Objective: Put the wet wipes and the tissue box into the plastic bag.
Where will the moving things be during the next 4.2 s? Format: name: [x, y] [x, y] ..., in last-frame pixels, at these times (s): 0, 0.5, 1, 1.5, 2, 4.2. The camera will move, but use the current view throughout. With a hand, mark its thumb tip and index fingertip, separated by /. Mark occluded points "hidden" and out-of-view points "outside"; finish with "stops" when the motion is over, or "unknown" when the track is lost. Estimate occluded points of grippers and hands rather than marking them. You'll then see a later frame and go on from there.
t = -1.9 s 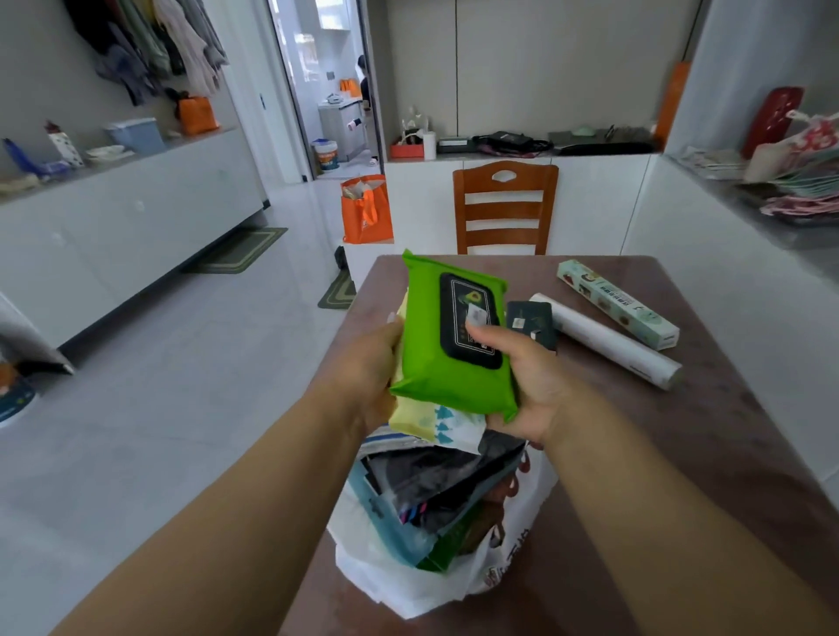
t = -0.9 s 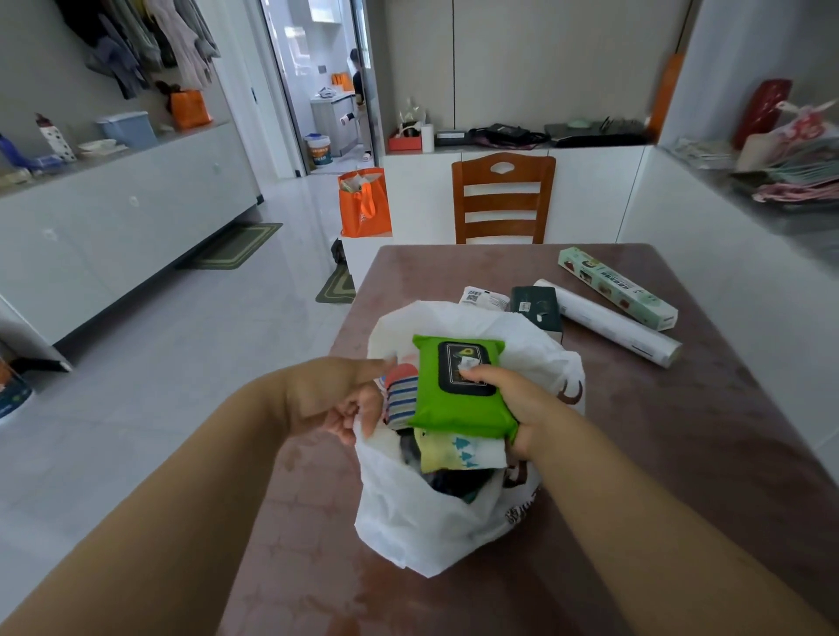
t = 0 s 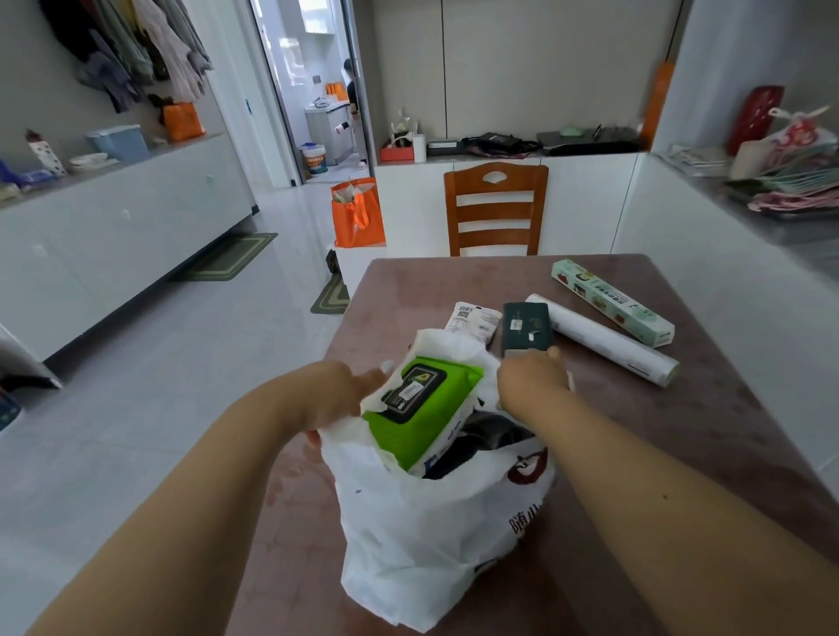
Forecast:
white Dove plastic bag: [439, 485] [441, 488] [443, 485] [453, 453] [471, 467] [471, 467]
left hand: [385, 372]/[367, 403] [378, 437]/[353, 426] [426, 374]/[421, 368] [412, 249]/[408, 295] [473, 256]/[475, 293] [459, 302]/[461, 310]
right hand: [502, 391]/[507, 378] [511, 396]/[504, 388] [495, 343]/[499, 354] [586, 237]/[557, 262] [506, 295]/[499, 276] [481, 284]/[472, 312]

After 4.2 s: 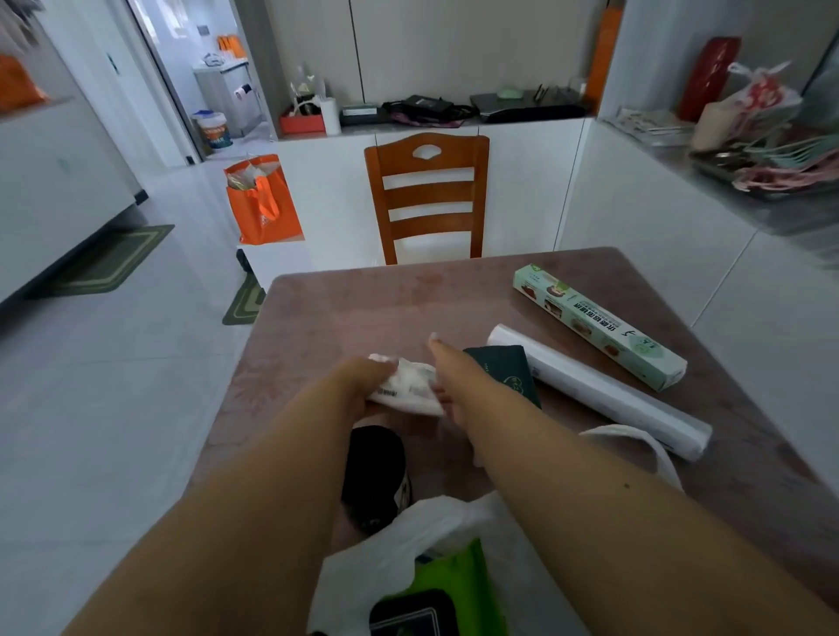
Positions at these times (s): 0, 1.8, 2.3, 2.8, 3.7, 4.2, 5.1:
white Dove plastic bag: [452, 570] outside outside outside [424, 624] stops
small white printed packet: [408, 386] outside outside outside outside stops
dark green tissue box: [503, 374] [503, 374] [503, 374] [503, 374] [498, 379] [495, 381] [450, 470]
left hand: [397, 361]/[401, 374] outside outside unknown
right hand: [427, 335]/[418, 372] outside outside outside outside [466, 419]/[534, 380] unknown

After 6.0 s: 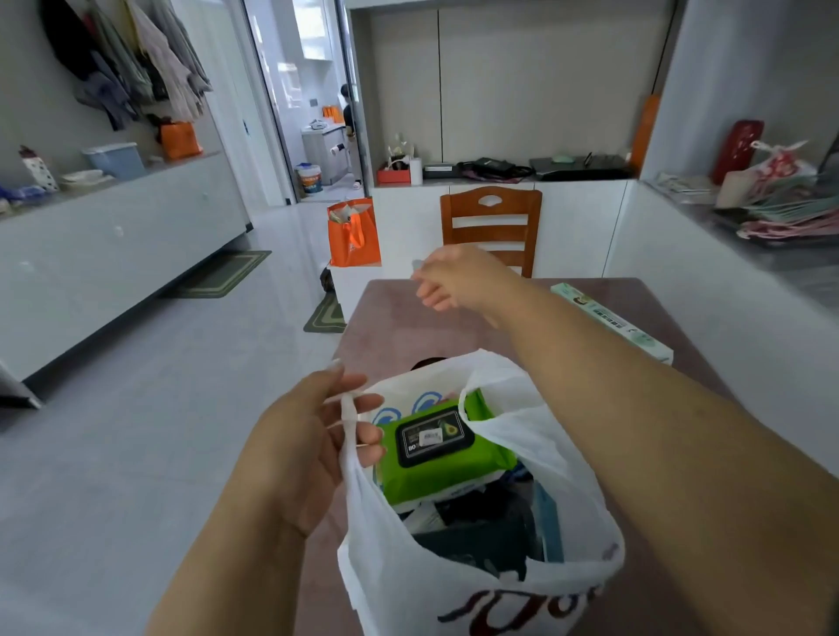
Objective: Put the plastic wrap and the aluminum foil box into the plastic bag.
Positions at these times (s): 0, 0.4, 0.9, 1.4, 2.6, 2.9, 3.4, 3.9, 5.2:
white Dove plastic bag: [475, 518] [447, 507] [439, 488] [463, 545] [492, 349] [495, 392] [495, 381] [499, 409] [470, 381]
black roll with white label: [429, 363] [432, 377] [432, 384] [429, 411] [453, 330] stops
left hand: [345, 362]/[375, 379] [351, 351]/[383, 363] [345, 352]/[378, 361] [312, 359]/[346, 369] [415, 136]/[429, 154] [454, 257]/[460, 261] [440, 192]/[442, 194] [446, 248]/[446, 254] [470, 203]/[454, 209]
right hand: [412, 265]/[413, 278] [409, 381]/[435, 341] [431, 397]/[437, 361] [425, 385]/[421, 363] [636, 189]/[674, 140] [596, 302]/[616, 250] [601, 220]/[605, 171] [574, 259]/[584, 229] [607, 254]/[609, 247]

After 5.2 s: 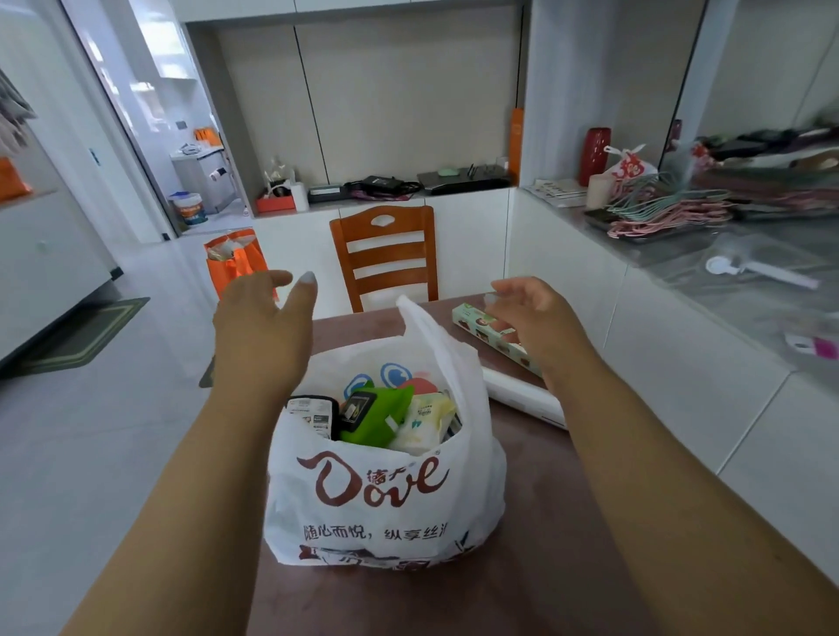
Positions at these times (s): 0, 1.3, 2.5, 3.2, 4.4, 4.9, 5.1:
white Dove plastic bag: [387, 459] [387, 459] [387, 459] [387, 459] [385, 466] [380, 472] [375, 476]
white plastic wrap roll: [522, 396] [505, 386] [548, 375] [562, 403] [389, 265] [365, 308] [370, 276]
light green aluminum foil box: [498, 336] [498, 336] [593, 360] [637, 399] [386, 246] [373, 240] [353, 248]
left hand: [306, 267]/[297, 269] [515, 354]/[517, 377] [580, 354]/[563, 364] [546, 363]/[586, 385] [263, 313]/[297, 327] [213, 284]/[286, 319] [182, 289]/[266, 316]
right hand: [488, 298]/[491, 287] [526, 365]/[525, 375] [607, 402]/[607, 371] [636, 346]/[602, 371] [371, 204]/[386, 210] [339, 233]/[398, 207] [315, 258]/[405, 210]

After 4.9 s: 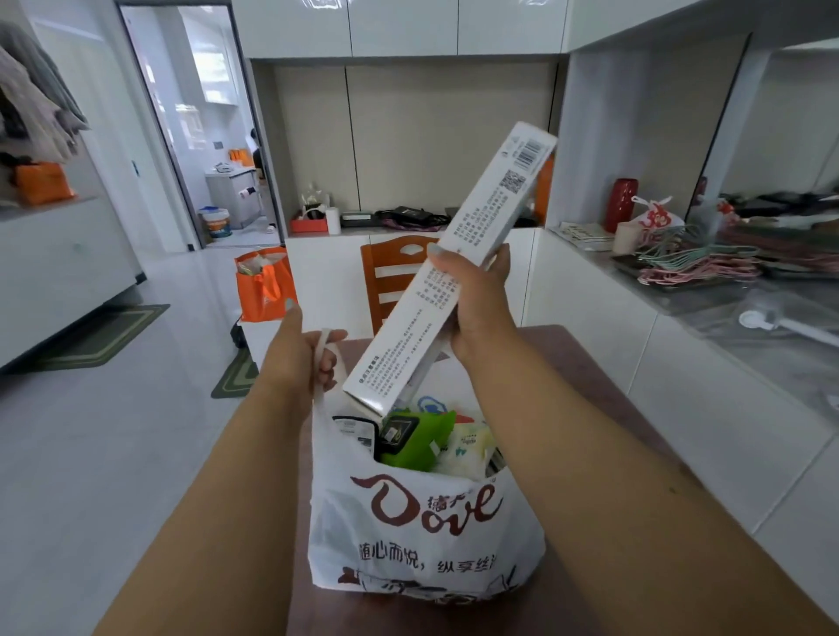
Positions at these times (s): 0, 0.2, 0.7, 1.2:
white plastic wrap roll: [439, 334] [446, 304] [427, 353] [449, 445]
light green aluminum foil box: [451, 271] [431, 277] [404, 372] [442, 452]
left hand: [294, 299]/[350, 338] [270, 302]/[336, 334] [242, 309]/[318, 333] [272, 289]/[333, 328]
right hand: [423, 262]/[471, 242] [397, 283]/[477, 245] [438, 443]/[428, 327] [513, 381]/[547, 338]

